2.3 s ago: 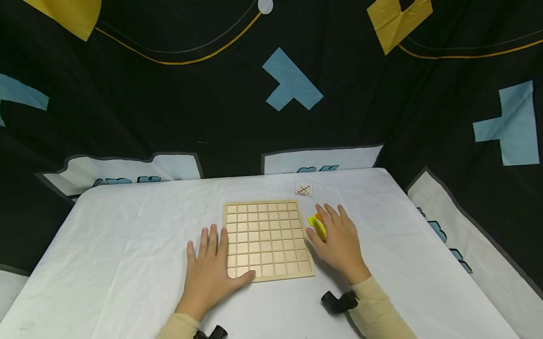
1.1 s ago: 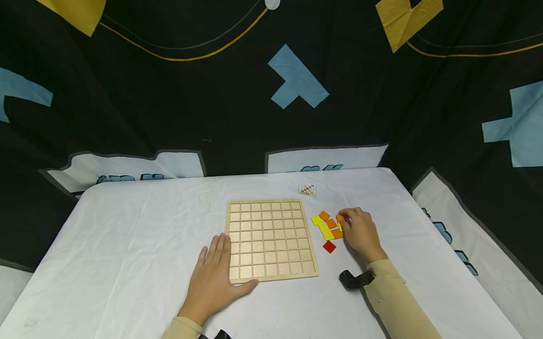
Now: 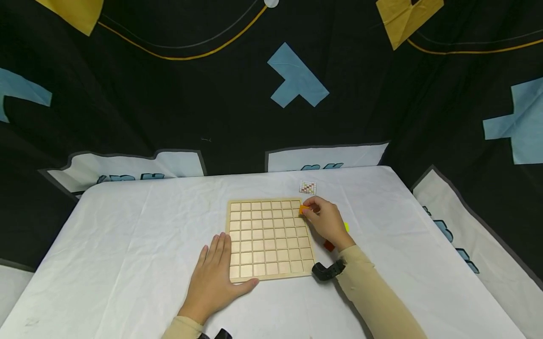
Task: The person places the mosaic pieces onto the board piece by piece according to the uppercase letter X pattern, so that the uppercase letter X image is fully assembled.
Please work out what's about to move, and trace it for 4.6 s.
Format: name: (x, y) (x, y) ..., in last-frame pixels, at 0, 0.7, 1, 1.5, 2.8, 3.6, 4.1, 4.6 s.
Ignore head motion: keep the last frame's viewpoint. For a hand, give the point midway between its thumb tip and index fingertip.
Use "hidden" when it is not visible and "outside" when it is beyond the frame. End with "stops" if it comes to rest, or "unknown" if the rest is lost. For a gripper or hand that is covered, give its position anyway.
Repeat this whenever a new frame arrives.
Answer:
orange square tile: (303, 210) (288, 213) stops
orange square tile: (325, 214) (325, 214) (325, 214) hidden (286, 217) (277, 223) stops
right hand: (296, 207) (280, 209) (279, 211) (294, 209) (280, 216) (272, 220) (281, 228) (319, 238)

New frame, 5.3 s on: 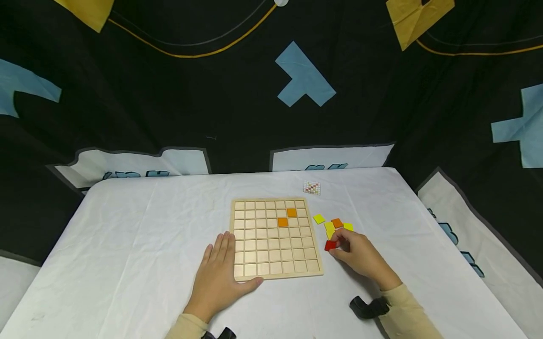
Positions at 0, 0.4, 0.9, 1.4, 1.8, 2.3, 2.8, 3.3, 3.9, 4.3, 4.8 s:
red square tile: (331, 245) (319, 237) (289, 232) (276, 231) stops
orange square tile: (337, 223) (337, 223) (337, 223) (337, 223) (337, 223) (337, 223) (337, 224) (338, 225) (314, 222) (286, 232) (266, 240)
right hand: (324, 246) (313, 237) (284, 232) (270, 230) (267, 231) (271, 234) (323, 219) (331, 222) (308, 221) (280, 230) (259, 239)

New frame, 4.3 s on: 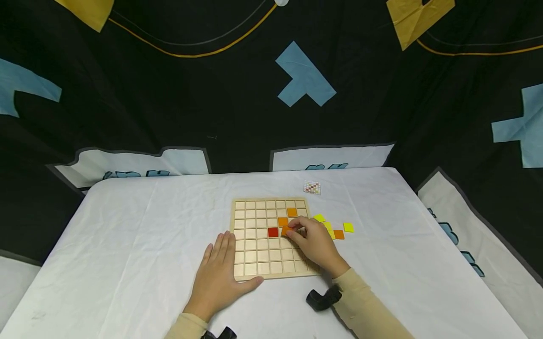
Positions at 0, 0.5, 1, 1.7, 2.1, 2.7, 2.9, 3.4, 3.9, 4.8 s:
orange square tile: (286, 232) (266, 240) (262, 244) stops
orange square tile: (339, 234) (339, 234) (339, 234) (339, 234) (339, 234) (341, 231) (330, 230) (286, 239) (259, 250) (250, 256)
right hand: (281, 229) (260, 238) (256, 241) (293, 232) (329, 225) (331, 230) (320, 228) (276, 237) (251, 248) (243, 254)

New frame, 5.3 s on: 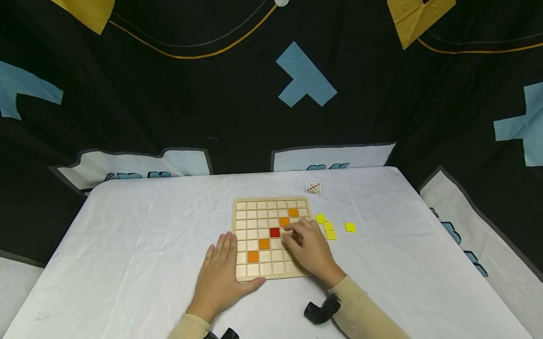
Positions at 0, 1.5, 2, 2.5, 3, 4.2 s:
yellow square tile: (321, 218) (302, 210) (270, 208) (253, 211) stops
right hand: (277, 232) (297, 208) (265, 207) (248, 209) (247, 212) (319, 224)

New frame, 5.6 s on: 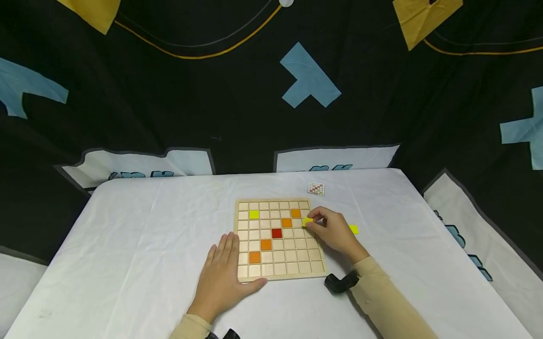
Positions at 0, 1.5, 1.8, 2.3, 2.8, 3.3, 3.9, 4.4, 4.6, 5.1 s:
yellow square tile: (307, 222) (264, 224) stops
yellow square tile: (333, 237) (333, 237) (333, 237) (333, 237) (333, 237) (317, 232) (290, 242) stops
right hand: (300, 221) (259, 224) (265, 223) (308, 227) (324, 237) (309, 232) (283, 242) (283, 244) (285, 246) (327, 226)

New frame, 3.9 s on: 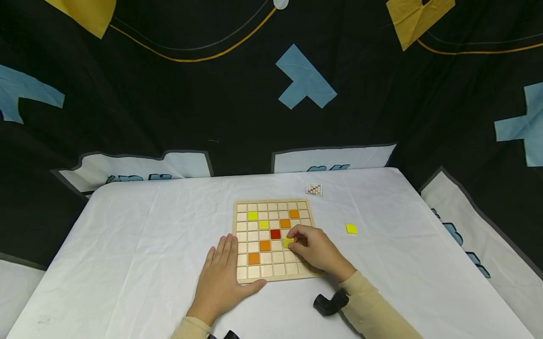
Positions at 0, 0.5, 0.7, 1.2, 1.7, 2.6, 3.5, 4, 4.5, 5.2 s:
yellow square tile: (351, 229) (351, 229) (351, 229) (351, 229) (350, 228) (307, 249) (302, 256) stops
right hand: (281, 242) (282, 244) (283, 247) (325, 226) (345, 225) (301, 247) (296, 254) stops

